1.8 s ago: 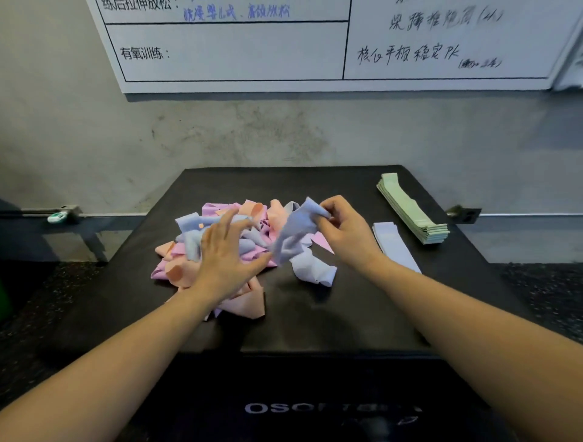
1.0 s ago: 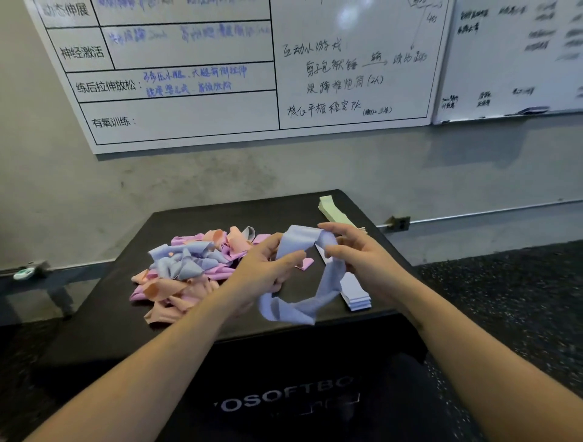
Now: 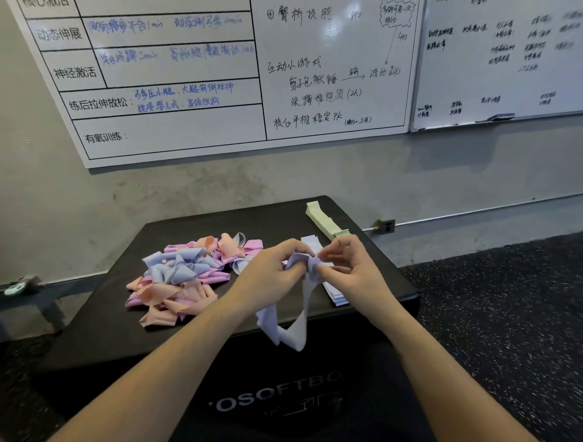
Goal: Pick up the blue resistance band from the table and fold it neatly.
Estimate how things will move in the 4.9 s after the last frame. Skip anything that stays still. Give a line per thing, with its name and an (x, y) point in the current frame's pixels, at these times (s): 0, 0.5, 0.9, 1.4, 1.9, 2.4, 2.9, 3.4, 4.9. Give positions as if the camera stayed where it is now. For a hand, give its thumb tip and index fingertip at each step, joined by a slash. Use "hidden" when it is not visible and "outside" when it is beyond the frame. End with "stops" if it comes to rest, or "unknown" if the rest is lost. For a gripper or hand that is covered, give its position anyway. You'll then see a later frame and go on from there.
blue resistance band: (305, 292) (305, 285) (322, 282) (309, 297) (307, 286) (316, 288) (306, 285) (297, 274) (325, 268)
left hand: (306, 258)/(315, 257) (302, 245)/(310, 246) (302, 243)/(311, 250) (313, 258)/(316, 254) (300, 241)/(305, 239) (285, 226)/(292, 227) (277, 232)/(291, 231) (262, 236)/(262, 235) (307, 237)/(308, 232)
right hand: (314, 266)/(323, 251) (310, 268)/(310, 266) (318, 245)/(320, 246) (307, 236)/(313, 232) (331, 277)/(338, 284) (325, 290)/(318, 290) (333, 300)/(327, 285) (341, 311)/(330, 306) (341, 294)/(341, 293)

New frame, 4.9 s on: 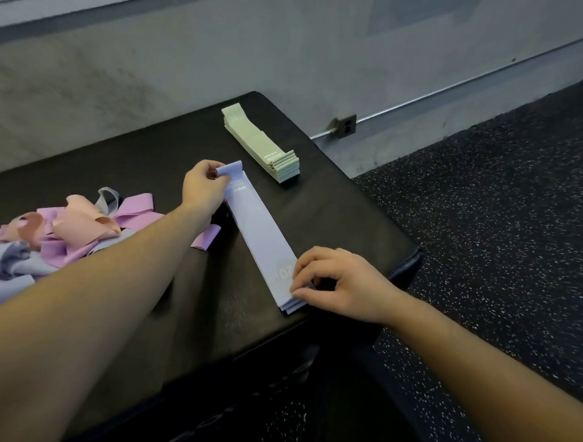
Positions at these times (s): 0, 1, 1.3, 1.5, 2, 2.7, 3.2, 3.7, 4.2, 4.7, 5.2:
blue resistance band: outside outside outside outside outside outside (27, 265) (82, 281) (118, 307) (170, 278) (230, 392)
left hand: (224, 176)/(224, 166) (162, 231)/(169, 219) (95, 283)/(102, 283) (50, 321)/(64, 316) outside outside outside outside (51, 317)/(21, 284) (75, 348)/(54, 256) (93, 409)/(95, 372)
right hand: (293, 291)/(293, 288) (288, 268)/(287, 264) (233, 279)/(224, 283) (189, 300)/(179, 301) (70, 335)/(48, 343) outside (37, 234)/(35, 223) (67, 252)/(57, 229) (65, 249)/(24, 248) (76, 383)/(152, 239) (243, 414)/(279, 424)

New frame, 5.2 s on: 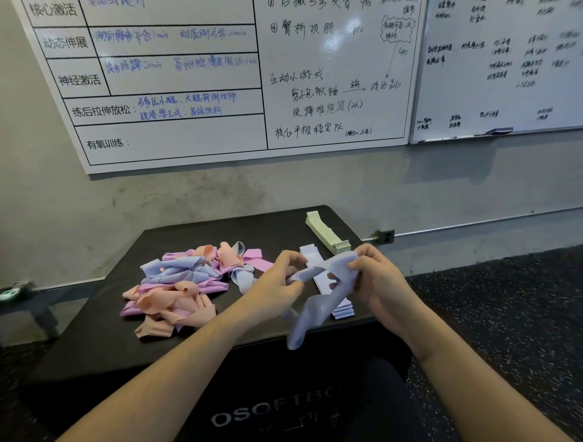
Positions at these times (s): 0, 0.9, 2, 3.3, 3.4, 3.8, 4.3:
blue resistance band: (330, 290) (352, 273) (350, 295) (336, 285) (342, 282) (344, 273) (332, 264)
left hand: (298, 279)/(306, 266) (319, 280)/(314, 282) (331, 271)/(339, 267) (321, 247)/(331, 254) (321, 248)/(332, 256) (314, 251)/(324, 251) (295, 243)/(305, 237)
right hand: (344, 268)/(352, 264) (360, 260)/(355, 262) (342, 273)/(353, 265) (337, 317)/(340, 304) (340, 307)/(352, 299) (343, 288)/(348, 313) (340, 300)/(356, 297)

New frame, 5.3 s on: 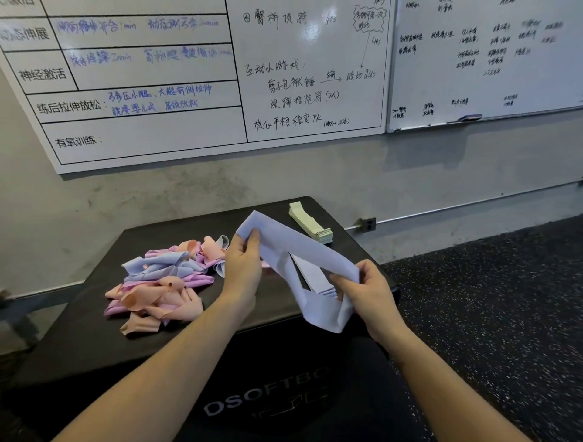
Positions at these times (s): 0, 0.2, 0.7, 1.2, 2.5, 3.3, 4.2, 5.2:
blue resistance band: (299, 248) (301, 248) (296, 250) (299, 256) (307, 264) (310, 255) (312, 251) (304, 263)
left hand: (250, 230)/(252, 225) (257, 229)/(261, 226) (247, 232)/(251, 228) (249, 228)/(255, 226) (251, 239)/(255, 239) (267, 229)/(265, 229) (289, 229)/(288, 225) (279, 232)/(279, 228)
right hand: (332, 278)/(345, 280) (338, 270)/(354, 280) (327, 282)/(344, 280) (336, 283)/(333, 279) (355, 277)/(349, 273) (350, 278)/(354, 284) (338, 272)/(335, 269) (313, 274)/(312, 275)

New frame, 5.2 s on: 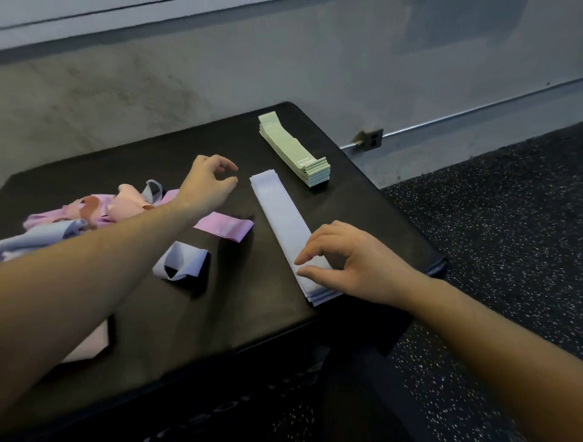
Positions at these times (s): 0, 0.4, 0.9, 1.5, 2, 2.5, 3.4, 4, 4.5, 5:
blue resistance band: (41, 236) (41, 236) (41, 236) (45, 252) (65, 231) (133, 208) (255, 262) (251, 313) (252, 303) (258, 276)
left hand: (235, 172)/(235, 163) (139, 234)/(145, 227) (5, 296)/(5, 279) (14, 312)/(7, 302) (24, 295)/(10, 285) (44, 242)/(31, 185) (109, 234)/(150, 223) (107, 275)/(92, 288) (115, 285)/(121, 281) (173, 313)/(211, 269)
right hand: (299, 269)/(296, 264) (215, 283)/(213, 274) (84, 277)/(66, 270) (44, 273)/(54, 280) (70, 217)/(45, 206) (80, 170)/(43, 159) (193, 193)/(170, 192) (238, 279)/(148, 267) unknown

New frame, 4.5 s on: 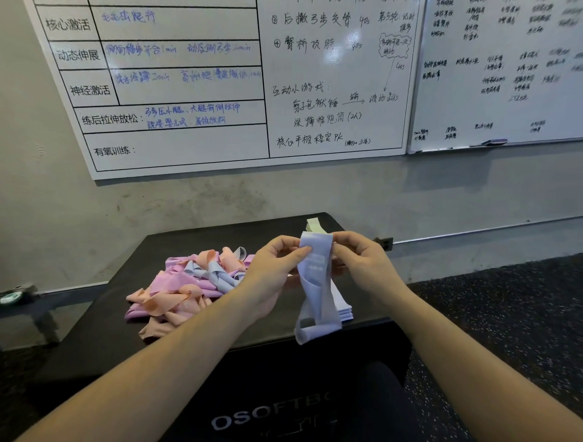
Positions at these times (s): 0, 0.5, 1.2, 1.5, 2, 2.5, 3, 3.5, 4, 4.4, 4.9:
blue resistance band: (316, 284) (320, 275) (322, 287) (333, 292) (327, 290) (330, 279) (333, 285) (324, 281) (319, 286) (321, 288) (320, 269)
left hand: (309, 247)/(308, 248) (317, 254)/(321, 251) (319, 248)/(320, 251) (322, 261)/(323, 255) (313, 255)/(310, 260) (314, 255)/(313, 258) (323, 264)/(321, 267) (299, 254)/(296, 250) (287, 253)/(283, 251) (282, 245)/(283, 247) (283, 238)/(284, 232)
right hand: (334, 244)/(323, 240) (319, 231)/(314, 229) (323, 287)/(335, 283) (339, 292)/(354, 294) (344, 302)/(338, 292) (348, 286)/(344, 290) (353, 298)/(353, 280) (340, 299)/(347, 292) (356, 310)/(364, 311) (341, 313)/(354, 307) (364, 324)/(361, 307)

